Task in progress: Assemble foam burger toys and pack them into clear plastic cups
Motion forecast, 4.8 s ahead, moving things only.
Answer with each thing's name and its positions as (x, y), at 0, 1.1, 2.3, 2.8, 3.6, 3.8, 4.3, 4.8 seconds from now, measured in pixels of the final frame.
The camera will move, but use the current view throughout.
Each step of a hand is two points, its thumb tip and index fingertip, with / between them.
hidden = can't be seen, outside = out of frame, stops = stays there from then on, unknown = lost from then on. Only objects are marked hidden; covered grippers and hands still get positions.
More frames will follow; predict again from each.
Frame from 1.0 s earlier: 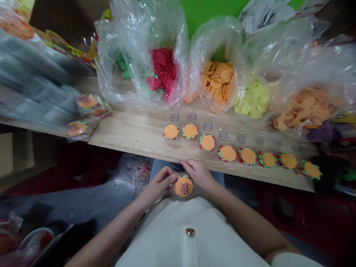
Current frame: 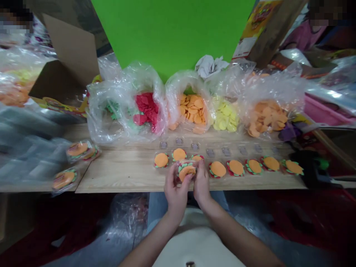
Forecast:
foam burger in clear plastic case: (187, 172) (187, 222) (189, 189) (186, 210) (187, 224) (186, 230) (187, 221) (193, 214)
left hand: (188, 175)/(177, 164) (182, 208)/(182, 211) (178, 191)/(177, 192) (176, 200)/(174, 202) (181, 214)/(183, 212) (186, 215)/(189, 216) (181, 208)/(182, 207) (184, 213)/(183, 206)
right hand: (201, 162)/(192, 165) (195, 210)/(198, 218) (202, 185)/(200, 193) (194, 197)/(199, 205) (197, 217)/(199, 223) (195, 220)/(198, 228) (200, 216)/(204, 220) (194, 195)/(198, 204)

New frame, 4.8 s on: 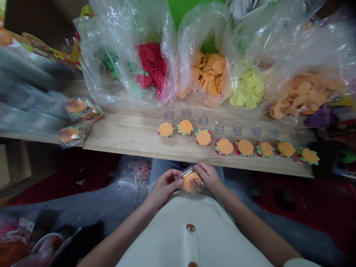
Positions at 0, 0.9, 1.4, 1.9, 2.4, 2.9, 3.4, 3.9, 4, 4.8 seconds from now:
foam burger in clear plastic case: (191, 182) (197, 197) (202, 196) (207, 189) (215, 173) (222, 157) (209, 189) (200, 192) (203, 170) (263, 153)
left hand: (184, 180)/(183, 174) (196, 184)/(197, 182) (202, 184)/(204, 184) (203, 175)/(205, 173) (204, 160)/(202, 163) (218, 162)/(216, 142) (210, 180)/(210, 177) (202, 177)/(200, 180) (199, 156)/(197, 160) (248, 147)/(250, 145)
right hand: (195, 165)/(197, 174) (199, 187)/(203, 190) (205, 188)/(207, 191) (210, 179)/(212, 186) (223, 161)/(222, 169) (234, 157)/(230, 166) (213, 184)/(216, 190) (205, 185)/(206, 189) (210, 176)/(208, 181) (311, 158)/(300, 160)

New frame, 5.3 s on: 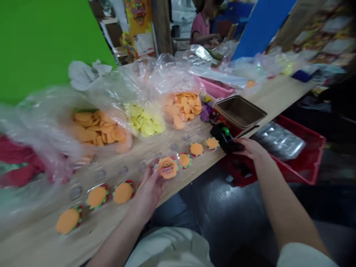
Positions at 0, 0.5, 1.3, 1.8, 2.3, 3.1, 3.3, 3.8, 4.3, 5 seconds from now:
foam burger in clear plastic case: (167, 168) (157, 170) (113, 185) (84, 204) (32, 235) outside stops
foam burger in clear plastic case: (69, 221) (69, 221) (69, 221) (69, 221) (69, 221) (51, 244) (44, 250) (50, 247) outside outside
left hand: (158, 169)/(159, 160) (142, 171)/(150, 161) (77, 206)/(87, 189) (15, 250)/(30, 226) unknown
right hand: (233, 141)/(234, 141) (218, 159)/(216, 159) (118, 205)/(128, 184) (55, 244)/(60, 246) outside (32, 222)/(36, 218) (33, 245)/(28, 239) outside outside outside

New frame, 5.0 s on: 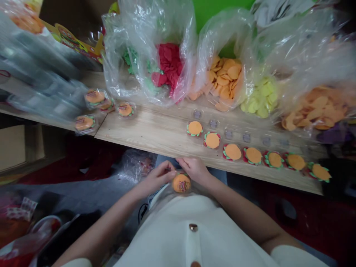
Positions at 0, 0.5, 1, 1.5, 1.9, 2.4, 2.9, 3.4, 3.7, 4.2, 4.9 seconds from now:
foam burger in clear plastic case: (181, 183) (184, 175) (184, 186) (184, 187) (182, 172) (186, 173) (187, 176) (187, 167) (185, 158) (190, 177) (193, 149)
left hand: (177, 177)/(176, 175) (186, 179)/(181, 164) (181, 173)/(182, 174) (183, 178)/(180, 176) (185, 169)/(177, 162) (183, 163)/(184, 163) (184, 163)/(184, 166) (189, 163)/(186, 157) (186, 157)/(182, 150) (189, 162)/(188, 162) (184, 158)/(189, 159)
right hand: (177, 161)/(179, 169) (190, 158)/(191, 167) (187, 165)/(190, 174) (183, 165)/(187, 175) (194, 156)/(189, 164) (196, 161)/(197, 172) (195, 161)/(197, 172) (197, 151)/(197, 164) (200, 164)/(197, 172) (205, 177)/(205, 187) (211, 152)/(210, 161)

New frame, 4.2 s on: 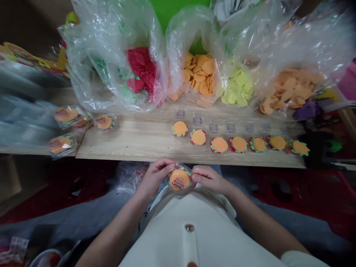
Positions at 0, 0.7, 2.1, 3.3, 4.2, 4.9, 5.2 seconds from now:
foam burger in clear plastic case: (180, 179) (180, 151) (176, 189) (187, 195) (185, 199) (180, 174) (181, 163)
left hand: (175, 166)/(176, 165) (169, 162)/(175, 162) (174, 176)/(175, 172) (178, 189)/(178, 187) (186, 184)/(189, 186) (170, 167)/(172, 170) (176, 157)/(181, 155)
right hand: (193, 177)/(196, 187) (195, 151)/(195, 160) (185, 178)/(187, 180) (198, 190)/(202, 195) (192, 191)/(196, 196) (190, 162)/(192, 172) (191, 147)/(190, 157)

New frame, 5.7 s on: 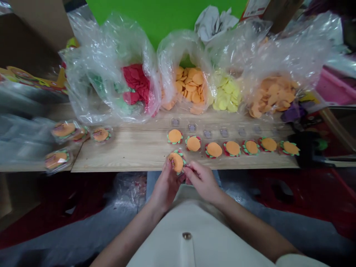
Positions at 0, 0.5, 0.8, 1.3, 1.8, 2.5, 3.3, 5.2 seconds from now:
foam burger in clear plastic case: (176, 162) (185, 177) (205, 157) (218, 148) (224, 150) (237, 156) (208, 140) (71, 161)
left hand: (169, 162)/(180, 157) (183, 159)/(183, 163) (199, 153)/(200, 145) (225, 148)/(216, 141) (235, 150)/(226, 143) (248, 159)/(238, 150) (205, 142)/(203, 136) (67, 173)/(77, 172)
right hand: (185, 170)/(188, 178) (198, 184)/(200, 193) (216, 164)/(208, 168) (352, 155)/(351, 157) (351, 163)/(345, 166) (338, 169)/(337, 174) (220, 155)/(227, 142) (167, 177)/(164, 178)

